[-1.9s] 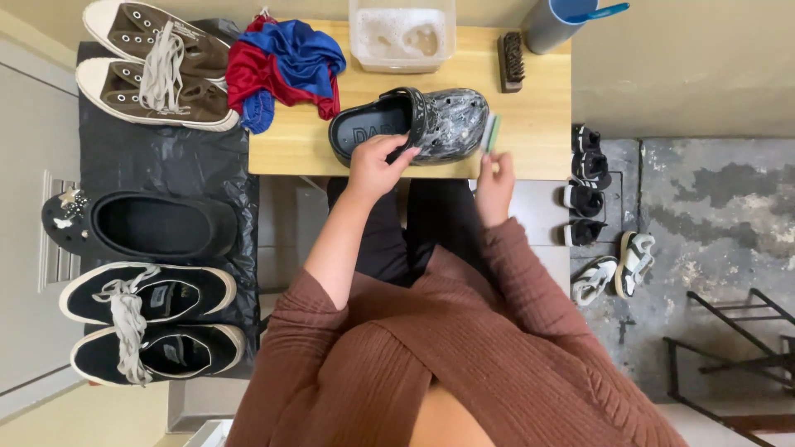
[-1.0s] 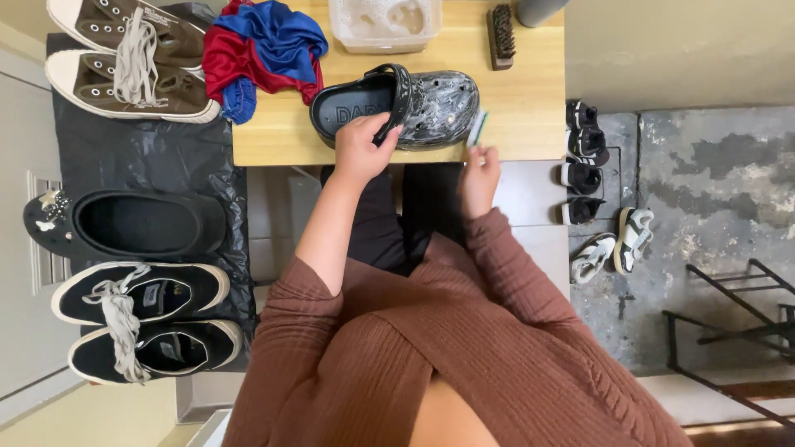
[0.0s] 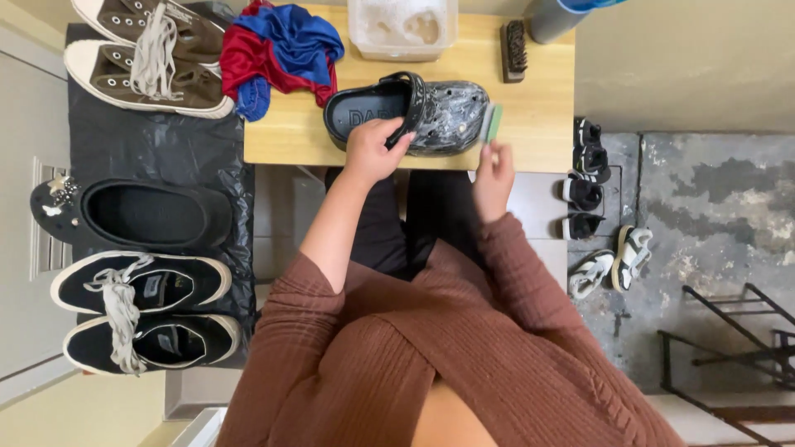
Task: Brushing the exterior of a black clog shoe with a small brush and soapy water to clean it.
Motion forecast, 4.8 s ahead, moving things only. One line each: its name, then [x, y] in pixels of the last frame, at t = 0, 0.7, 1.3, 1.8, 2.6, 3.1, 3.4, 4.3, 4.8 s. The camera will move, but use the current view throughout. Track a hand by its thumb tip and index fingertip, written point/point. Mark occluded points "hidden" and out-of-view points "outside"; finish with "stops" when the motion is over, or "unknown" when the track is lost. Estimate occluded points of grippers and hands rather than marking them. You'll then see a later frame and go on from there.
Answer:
small green scrub brush: [492, 130] [497, 92] [471, 76] [442, 87] [445, 114] [486, 94] [433, 105] [481, 122] [491, 118]
left hand: [410, 135]/[404, 123] [411, 131]/[405, 123] [422, 144]/[400, 132] [397, 158]/[395, 160] [405, 140]/[401, 139] [388, 130]/[393, 133] [387, 134]/[393, 137] stops
right hand: [489, 147]/[488, 150] [504, 102]/[511, 113] [475, 92]/[472, 93] [452, 101]/[444, 99] [451, 134]/[455, 128] [479, 122]/[485, 112] [437, 131]/[441, 116] [485, 143]/[484, 144] [487, 145]/[484, 146]

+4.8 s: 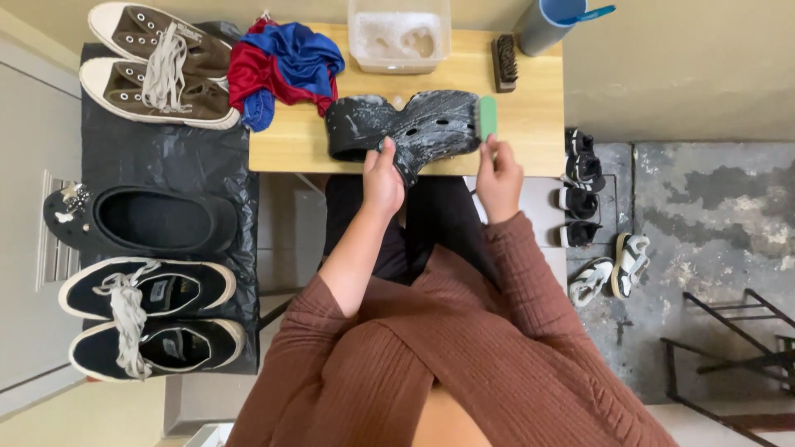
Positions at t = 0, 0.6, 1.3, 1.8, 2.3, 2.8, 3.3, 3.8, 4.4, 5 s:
soapy black clog: [407, 130] [417, 123] [418, 122] [415, 110] [416, 111] [411, 124] stops
small green scrub brush: [487, 124] [348, 131] [381, 129] [355, 112] [354, 114] [434, 120] [493, 105] [496, 112] [350, 141] [322, 139]
left hand: [386, 143]/[388, 149] [417, 170]/[396, 150] [422, 170]/[401, 154] [422, 161]/[391, 139] [422, 162]/[390, 137] [419, 164]/[389, 138] [417, 159]/[383, 133] [418, 159]/[383, 131] [414, 159]/[384, 132] [414, 163]/[389, 138]
right hand: [484, 149]/[482, 151] [356, 152]/[363, 145] [389, 153]/[390, 148] [366, 132]/[371, 129] [368, 130]/[370, 127] [440, 143]/[441, 139] [486, 129]/[483, 130] [497, 131]/[494, 133] [363, 165]/[358, 156] [336, 162]/[335, 154]

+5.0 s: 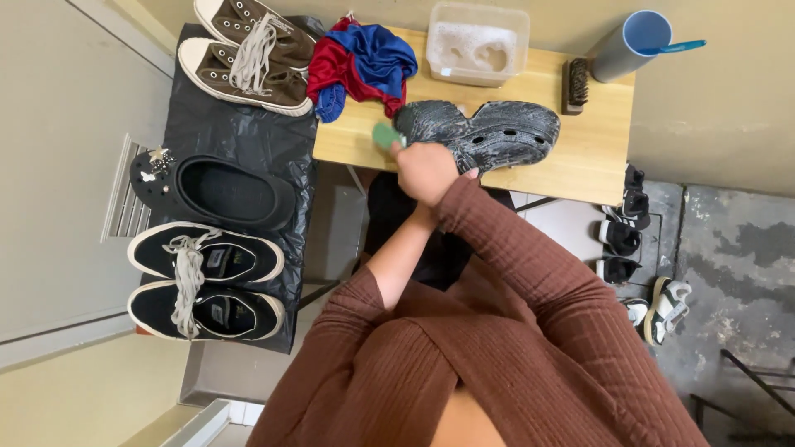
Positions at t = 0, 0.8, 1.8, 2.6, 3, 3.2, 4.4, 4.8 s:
small green scrub brush: [390, 139] [559, 113] [559, 149] [536, 119] [538, 100] [549, 102] [566, 142] [599, 151]
left hand: [468, 174]/[448, 147] [472, 168]/[453, 146] [476, 167]/[454, 143] [475, 170]/[453, 143] [477, 169]/[453, 149] [475, 168]/[451, 150] [477, 175]/[453, 153] [412, 182]/[384, 119]
right hand: [400, 162]/[399, 155] [548, 136]/[547, 135] [551, 164]/[551, 168] [530, 140]/[533, 136] [520, 133]/[524, 130] [539, 124]/[543, 122] [560, 165]/[559, 165] [598, 166]/[602, 160]

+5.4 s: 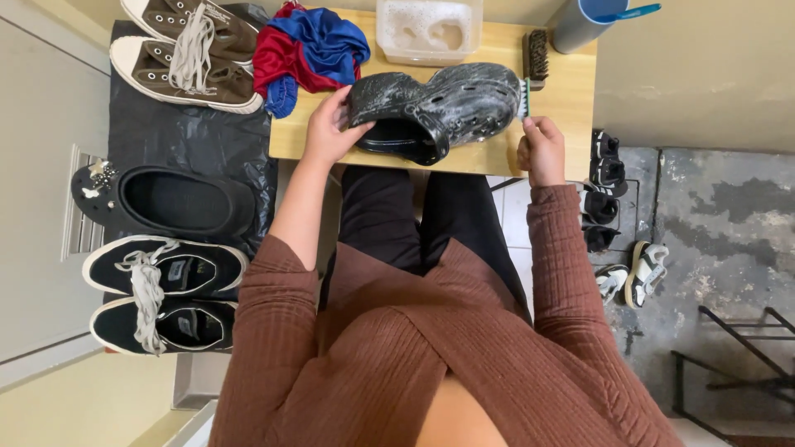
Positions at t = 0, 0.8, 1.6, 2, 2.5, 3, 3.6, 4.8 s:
soapy black clog: [434, 112] [431, 105] [405, 112] [406, 127] [407, 120] stops
small green scrub brush: [525, 106] [532, 89] [459, 121] [431, 96] [422, 75] [438, 39] [453, 24] [444, 98]
left hand: [376, 125]/[352, 84] [361, 94]/[351, 67] [430, 193]/[394, 181] [474, 160]/[438, 172] [452, 171]/[453, 148] [372, 161]/[336, 90] stops
right hand: [527, 119]/[523, 122] [534, 106]/[534, 113] [433, 167]/[462, 140] [438, 122]/[448, 116] [434, 97]/[440, 86] [447, 52]/[463, 46] [464, 38]/[478, 40] [456, 106]/[461, 101]

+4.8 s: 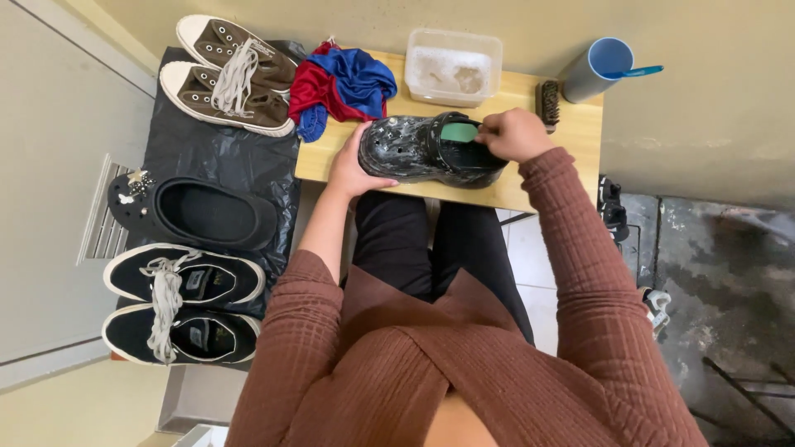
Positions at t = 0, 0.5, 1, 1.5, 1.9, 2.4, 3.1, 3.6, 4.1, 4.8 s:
small green scrub brush: [465, 133] [446, 148] [449, 140] hidden hidden hidden [455, 155] [492, 140] [464, 150] [482, 139]
right hand: [476, 140]/[480, 137] [446, 154]/[449, 151] [453, 143]/[456, 143] [438, 154]/[443, 152] [439, 157]/[444, 155] [443, 158]/[444, 158] [460, 160]/[463, 158] [504, 148]/[512, 145] [473, 161]/[479, 159] [493, 147]/[506, 140]

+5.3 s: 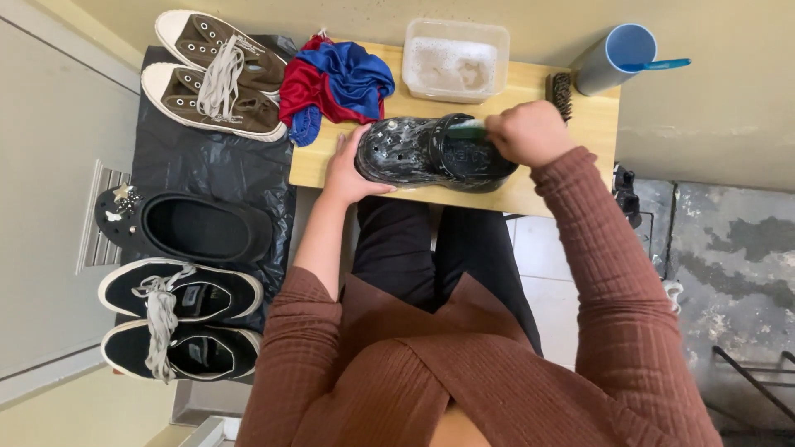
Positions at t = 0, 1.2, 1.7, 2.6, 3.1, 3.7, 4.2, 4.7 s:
small green scrub brush: [472, 129] [510, 163] [471, 167] hidden hidden [456, 158] stops
right hand: [492, 137]/[503, 132] [537, 169]/[556, 167] [489, 168]/[500, 166] [441, 157]/[447, 165] [447, 156]/[447, 160] [462, 156]/[465, 166] [446, 155]/[448, 161] [456, 157]/[462, 167]

